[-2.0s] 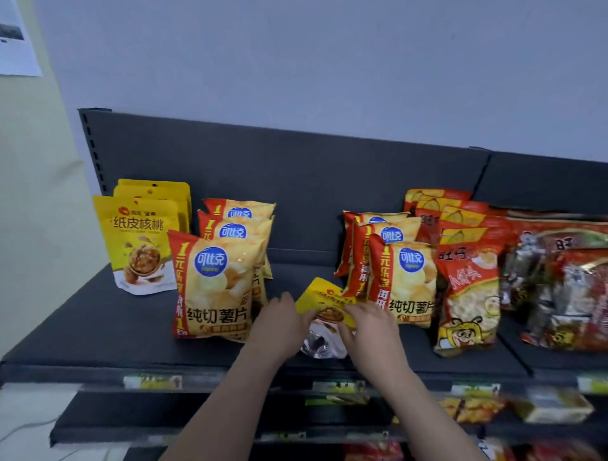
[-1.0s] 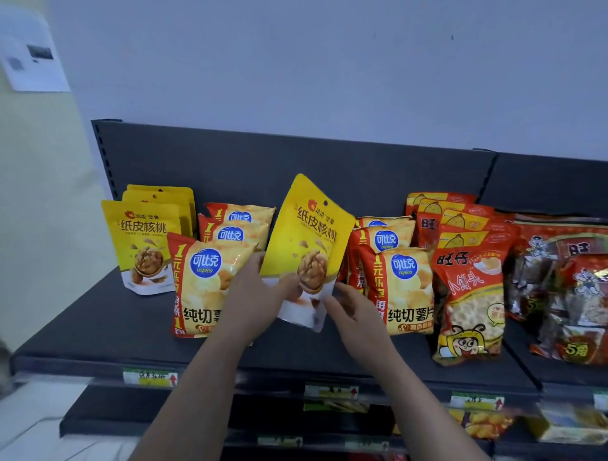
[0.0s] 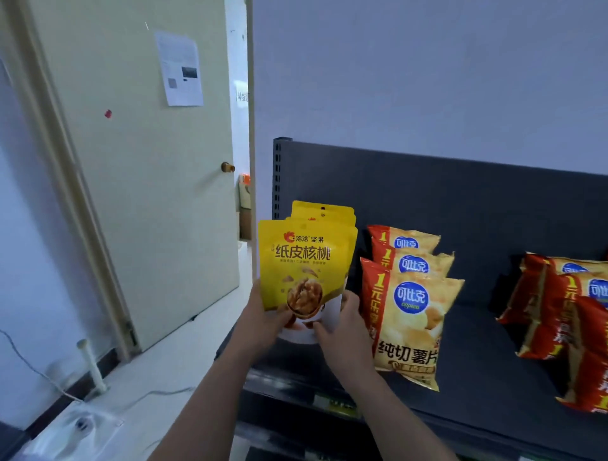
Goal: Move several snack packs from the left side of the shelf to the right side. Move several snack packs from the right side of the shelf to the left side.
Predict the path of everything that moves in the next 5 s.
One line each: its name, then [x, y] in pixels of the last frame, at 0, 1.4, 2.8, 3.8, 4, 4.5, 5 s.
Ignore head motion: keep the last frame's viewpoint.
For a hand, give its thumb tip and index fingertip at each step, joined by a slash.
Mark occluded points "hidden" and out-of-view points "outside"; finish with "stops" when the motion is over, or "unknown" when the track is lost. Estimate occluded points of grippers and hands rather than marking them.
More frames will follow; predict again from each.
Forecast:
bunch of three Copico chip bags: [409, 309] [400, 313] [435, 315] [462, 329] [457, 321] [465, 322] [444, 316]
yellow and red Copico chip bag: [591, 356] [591, 356] [591, 356] [591, 356] [591, 356] [591, 356] [600, 369]
left hand: [293, 312]/[280, 280] [396, 289]/[380, 285] [444, 265]/[397, 243] [492, 304]/[458, 282] [500, 300]/[452, 281] [550, 283]/[473, 241] [549, 309]/[506, 265]
right hand: [311, 320]/[337, 289] [404, 300]/[460, 283] [459, 294]/[475, 262] [500, 331]/[511, 284] [497, 330]/[513, 283] [588, 312]/outside [588, 325]/[588, 311]

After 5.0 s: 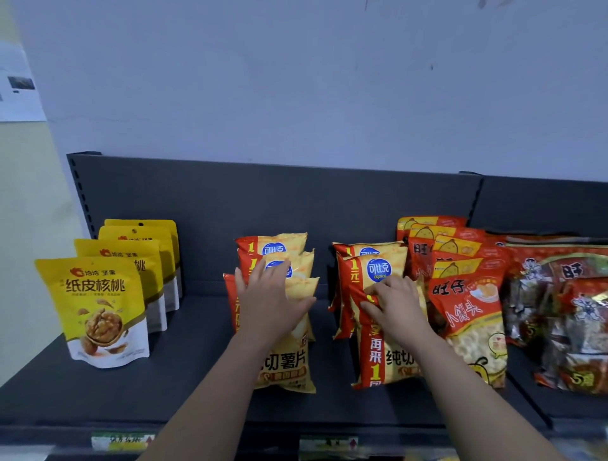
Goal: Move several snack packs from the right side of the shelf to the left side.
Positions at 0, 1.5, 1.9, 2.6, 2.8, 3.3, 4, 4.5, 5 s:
yellow and red Copico chip bag: [389, 335] [364, 344] [364, 344] [364, 344] [364, 344] [364, 344] [362, 333] [362, 330] [358, 324]
yellow and red Copico chip bag: [372, 270] [356, 274] [349, 276] [349, 276] [349, 276] [340, 270] [351, 268] stops
yellow and red Copico chip bag: [361, 252] [361, 252] [351, 250] [347, 251] [339, 252] [343, 248] stops
left hand: [316, 292]/[289, 257] [325, 248]/[332, 252] [316, 234]/[323, 237] [320, 232]/[323, 237] [305, 233]/[307, 240] [320, 247]/[308, 245] [307, 334]/[280, 288] [332, 278]/[330, 267] [331, 272]/[329, 267]
right hand: [360, 299]/[366, 287] [375, 263]/[364, 247] [371, 238]/[362, 234] [364, 239]/[370, 239] [360, 238]/[363, 239] [342, 254]/[350, 240] [327, 349]/[359, 304] [329, 352]/[378, 306] [324, 361]/[373, 305]

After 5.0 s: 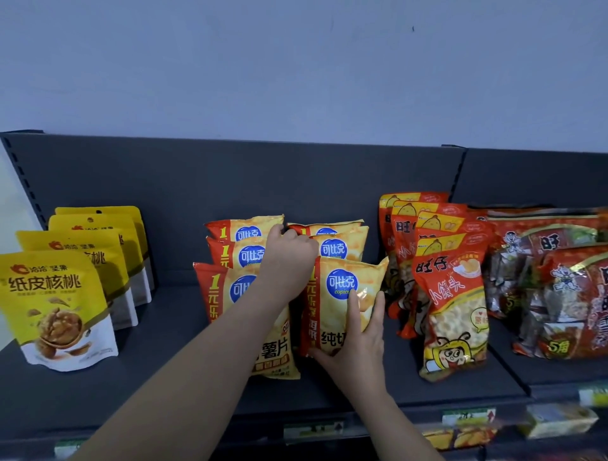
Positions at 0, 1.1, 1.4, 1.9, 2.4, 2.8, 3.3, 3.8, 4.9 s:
yellow walnut pouch: [55, 309] [55, 309] [55, 309] [55, 309] [67, 304] [95, 299] [119, 311] [112, 325] [116, 328]
yellow walnut pouch: [81, 247] [81, 247] [81, 247] [81, 247] [62, 239] [81, 241] [95, 248] [110, 256] [113, 267]
pair of yellow walnut pouches: [100, 224] [100, 224] [100, 224] [100, 224] [100, 224] [100, 224] [100, 224] [100, 224] [98, 249]
left hand: [311, 255]/[310, 250] [283, 351]/[247, 278] [195, 317]/[158, 269] [51, 322]/outside [29, 252]/[39, 251] [48, 251]/[55, 259] [74, 258]/[72, 272] [64, 273]/[76, 281] [71, 220]/[73, 217]
right hand: [307, 347]/[356, 288] [303, 343]/[326, 284] [226, 319]/[238, 275] [63, 326]/[121, 252] [77, 245]/[82, 244] [115, 240]/[117, 253] [143, 246]/[146, 255] [130, 262]/[126, 279] [123, 217]/[123, 216]

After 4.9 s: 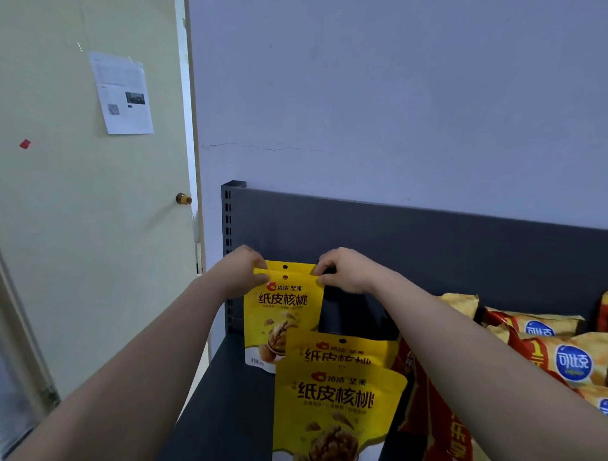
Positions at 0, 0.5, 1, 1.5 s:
pair of yellow walnut pouches: [282, 306] [316, 304] [335, 310] [335, 312]
left hand: [270, 276]/[265, 270] [297, 270]/[291, 279] [318, 288]/[309, 297] [320, 294]/[317, 291]
right hand: [318, 279]/[313, 276] [358, 275]/[358, 286] [376, 291]/[373, 303] [374, 302]/[369, 310]

